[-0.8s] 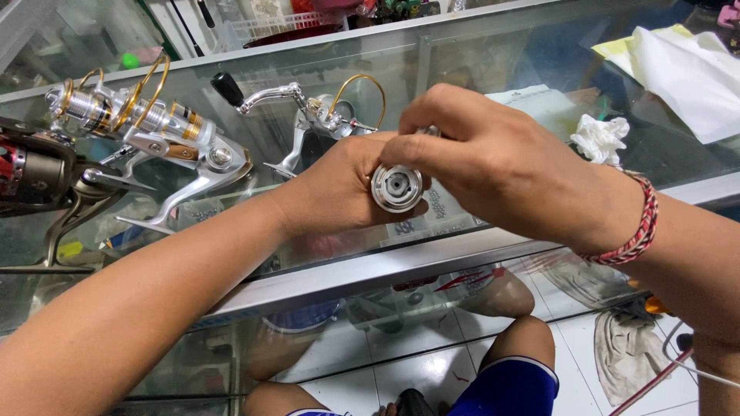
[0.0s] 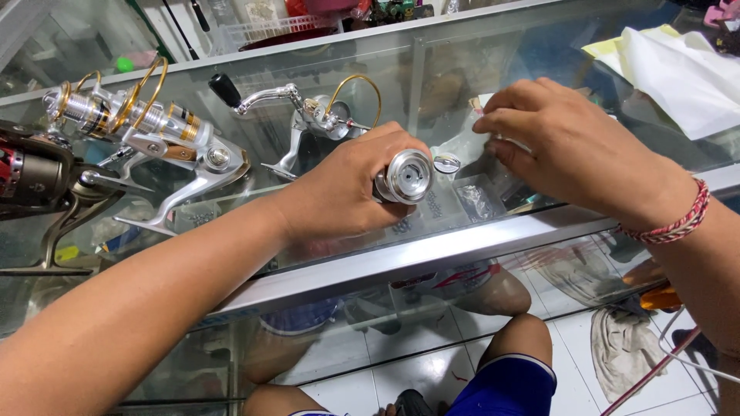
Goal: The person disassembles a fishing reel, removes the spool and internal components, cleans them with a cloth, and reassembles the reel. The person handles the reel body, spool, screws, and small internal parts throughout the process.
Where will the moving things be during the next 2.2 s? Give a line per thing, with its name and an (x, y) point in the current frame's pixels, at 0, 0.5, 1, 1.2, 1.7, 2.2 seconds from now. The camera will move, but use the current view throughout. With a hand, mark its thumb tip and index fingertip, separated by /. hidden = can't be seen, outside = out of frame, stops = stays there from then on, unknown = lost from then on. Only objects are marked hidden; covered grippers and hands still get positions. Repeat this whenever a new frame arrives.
silver and gold reel spool: (405, 177) (404, 192) (395, 192) (391, 186) (389, 196) (396, 202)
small white tissue wad: (434, 151) (441, 161) (457, 142) (462, 135) (459, 128) (413, 213)
left hand: (418, 208)/(430, 171) (432, 218)/(420, 141) (432, 213)/(410, 165) (423, 196)/(400, 160) (402, 202)/(397, 170) (393, 197)/(390, 184)
right hand: (495, 149)/(477, 129) (432, 211)/(399, 181) (428, 195)/(399, 132) (474, 128)/(446, 124) (469, 143)/(448, 118) (447, 216)/(422, 210)

